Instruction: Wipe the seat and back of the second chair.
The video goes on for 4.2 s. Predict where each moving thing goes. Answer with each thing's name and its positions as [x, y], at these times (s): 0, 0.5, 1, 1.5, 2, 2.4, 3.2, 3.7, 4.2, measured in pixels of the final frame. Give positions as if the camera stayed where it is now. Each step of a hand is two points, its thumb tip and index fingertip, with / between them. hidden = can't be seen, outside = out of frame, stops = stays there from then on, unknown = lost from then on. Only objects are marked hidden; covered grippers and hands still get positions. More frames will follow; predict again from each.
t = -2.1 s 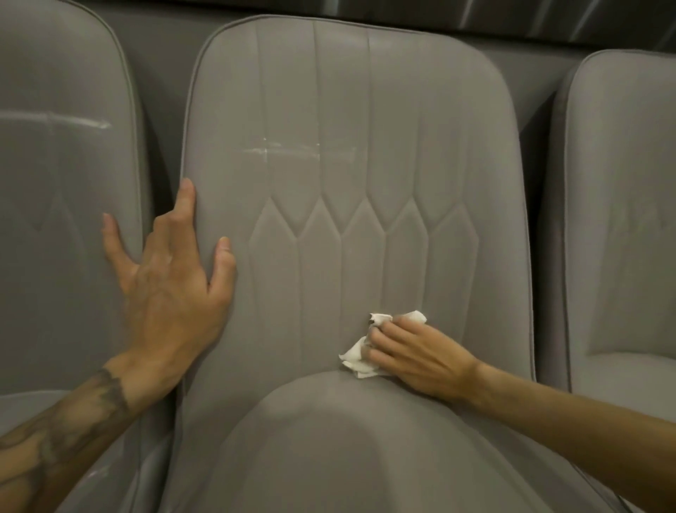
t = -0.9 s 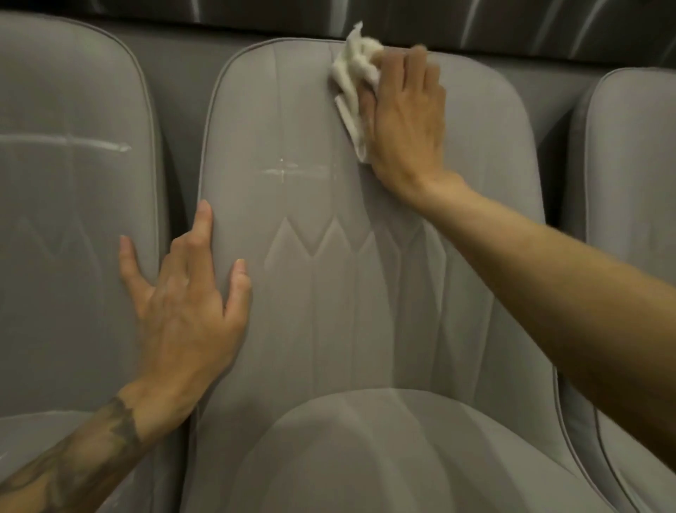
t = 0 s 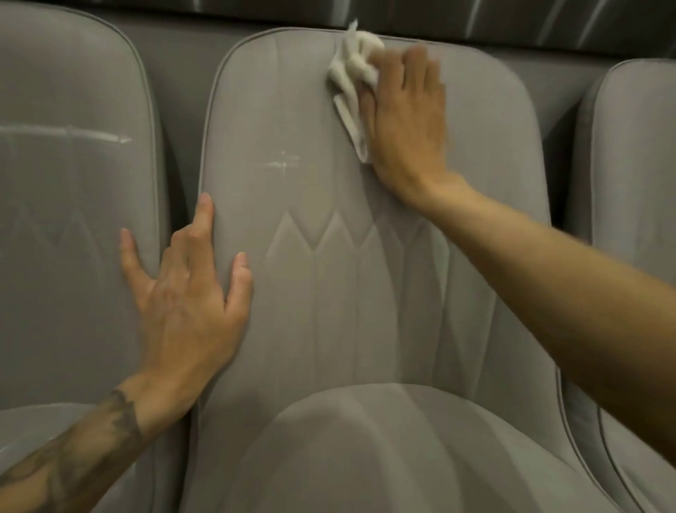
white cleaning cloth: [353, 80] [347, 180] [333, 331] [324, 358] [294, 139] [261, 103] [301, 166] [299, 291] [295, 389]
left hand: [236, 257]/[195, 200] [237, 257]/[195, 200] [236, 257]/[195, 199] [236, 256]/[193, 197] [234, 255]/[194, 196] [210, 241]/[196, 198] [204, 242]/[196, 196] stops
right hand: [370, 88]/[383, 65] [359, 187]/[368, 166] [346, 336]/[336, 316] [343, 353]/[327, 341] [303, 150]/[312, 129] [276, 113]/[287, 94] [315, 166]/[326, 152] [306, 298]/[310, 276] [308, 383]/[297, 381]

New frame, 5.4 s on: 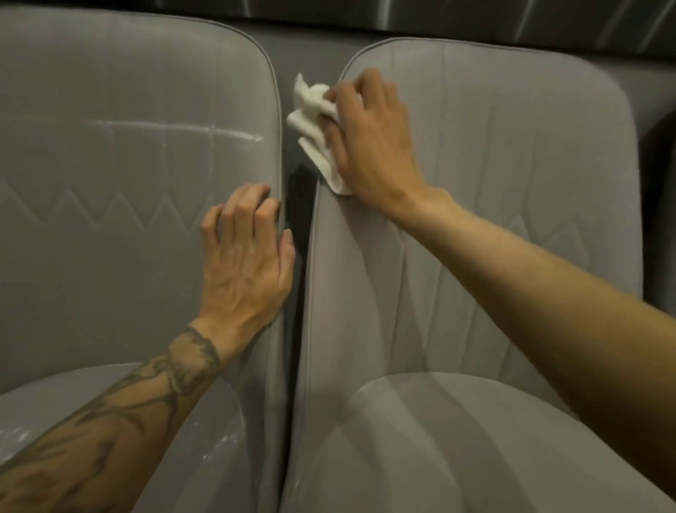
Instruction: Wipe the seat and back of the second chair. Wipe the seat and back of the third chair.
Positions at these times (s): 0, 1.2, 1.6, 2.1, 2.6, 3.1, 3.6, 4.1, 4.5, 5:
white cleaning cloth: [315, 125] [291, 422] [281, 462] outside outside [196, 446] [178, 425] [113, 425] [101, 406] [61, 416]
left hand: [281, 233]/[268, 202] [265, 279]/[265, 234] [253, 393]/[259, 333] [213, 488]/[229, 432] outside/[187, 492] outside/[43, 466] outside outside outside outside
right hand: [323, 121]/[336, 102] [298, 423]/[297, 406] [294, 458]/[300, 446] outside [256, 505]/[268, 485] [204, 450]/[226, 436] [184, 434]/[203, 428] [119, 433]/[145, 412] [97, 424]/[130, 401] [59, 428]/[94, 411]

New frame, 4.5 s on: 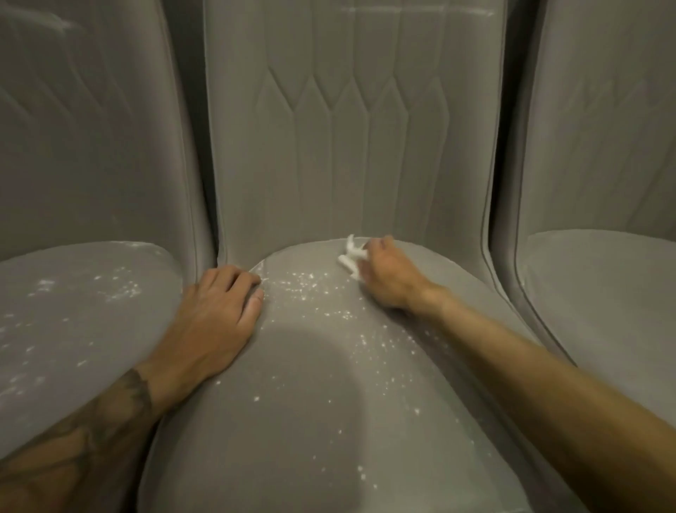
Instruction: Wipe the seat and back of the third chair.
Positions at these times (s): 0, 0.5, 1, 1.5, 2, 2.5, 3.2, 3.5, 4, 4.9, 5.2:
white cleaning cloth: [353, 258] [331, 264] [366, 266] [417, 262] [406, 283] [408, 315] [411, 274] [398, 265] [360, 256] [321, 260] [303, 268]
left hand: [255, 294]/[257, 288] [247, 288]/[246, 286] [245, 291]/[249, 295] [246, 288]/[250, 292] [245, 289]/[251, 291] [246, 289]/[249, 293] [244, 288]/[247, 294] [242, 285]/[245, 293] [217, 289]/[219, 287] [203, 297]/[208, 291] [203, 296]/[208, 292]
right hand: [360, 266]/[368, 255] [341, 268]/[349, 261] [372, 273]/[382, 265] [425, 263]/[435, 260] [416, 288]/[423, 286] [420, 321]/[419, 311] [420, 276]/[427, 273] [408, 266]/[414, 262] [367, 258]/[376, 252] [326, 262]/[334, 256] [311, 268]/[317, 264]

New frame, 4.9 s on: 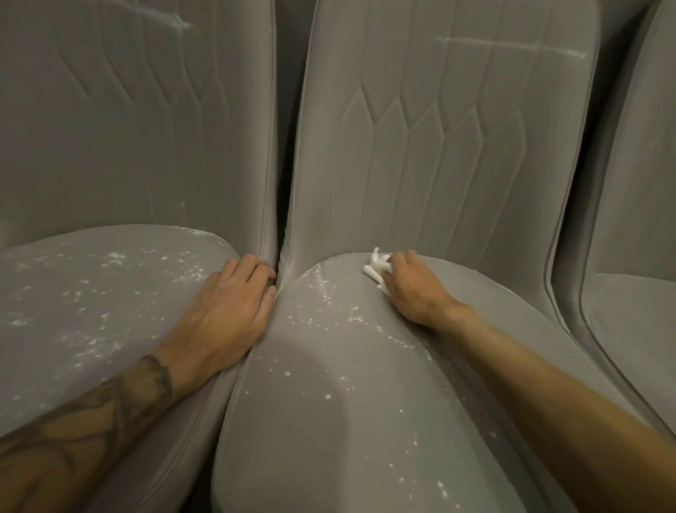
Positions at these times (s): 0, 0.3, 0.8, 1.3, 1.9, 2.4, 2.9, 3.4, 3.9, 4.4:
white cleaning cloth: [378, 269] [361, 274] [355, 267] [317, 272] [305, 282] [296, 281] [282, 291] [268, 345] [321, 314] [372, 294]
left hand: [271, 288]/[271, 283] [271, 286]/[272, 284] [270, 285]/[272, 283] [267, 285]/[271, 282] [256, 291]/[271, 282] [260, 289]/[269, 286] [240, 303]/[246, 296] stops
right hand: [384, 271]/[390, 267] [370, 276]/[375, 272] [362, 264]/[370, 264] [323, 274]/[328, 271] [313, 280]/[317, 279] [305, 278]/[315, 280] [292, 291]/[302, 292] [281, 340]/[282, 329] [330, 313]/[333, 306] [381, 296]/[383, 289]

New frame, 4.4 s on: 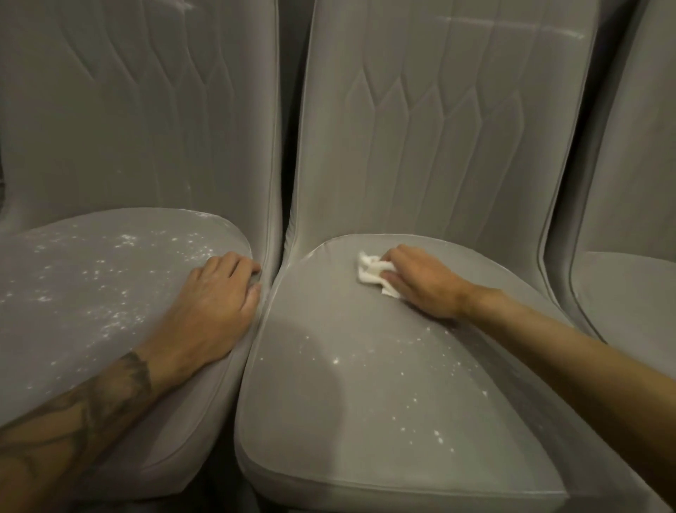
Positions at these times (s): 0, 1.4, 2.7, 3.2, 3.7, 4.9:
white cleaning cloth: [375, 272] [412, 307] [422, 311] [462, 293] [470, 308] [514, 337]
left hand: [253, 284]/[256, 278] [281, 298]/[275, 284] [282, 303]/[272, 288] [282, 303]/[269, 289] [280, 303]/[266, 290] [306, 325]/[300, 307]
right hand: [383, 273]/[385, 267] [421, 309]/[422, 308] [433, 319]/[428, 308] [466, 293]/[470, 291] [479, 314]/[482, 313] [528, 342]/[532, 346]

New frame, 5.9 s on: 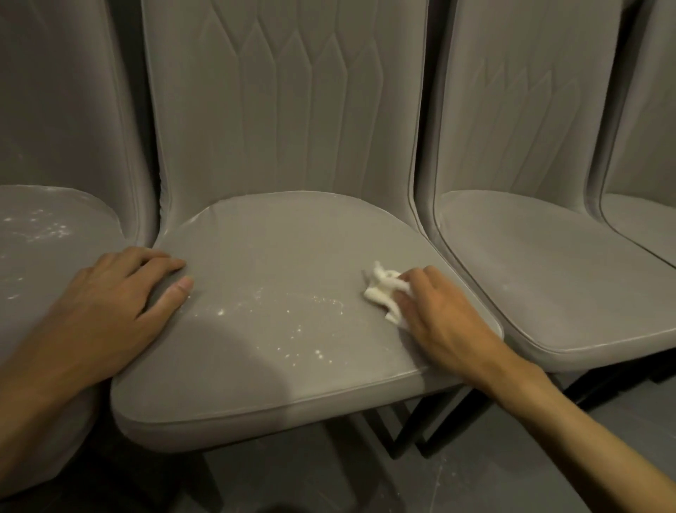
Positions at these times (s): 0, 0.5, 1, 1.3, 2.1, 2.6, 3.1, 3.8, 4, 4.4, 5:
white cleaning cloth: [386, 290] [371, 271] [307, 268] [286, 261] [164, 273] [140, 287] [151, 318] [274, 303] [228, 369] [261, 355] [293, 359]
left hand: [184, 282]/[190, 272] [184, 281]/[181, 272] [181, 282]/[179, 272] [146, 286]/[148, 271] [93, 301]/[122, 286] [84, 305]/[115, 272] [90, 302]/[114, 274] [97, 297]/[118, 278] stops
right hand: [396, 290]/[399, 290] [384, 271]/[389, 270] [319, 270]/[325, 264] [296, 258]/[304, 258] [173, 266]/[178, 258] [151, 281]/[158, 272] [164, 316]/[168, 304] [278, 303]/[285, 297] [237, 382]/[247, 372] [270, 368]/[277, 353] [305, 372]/[308, 353]

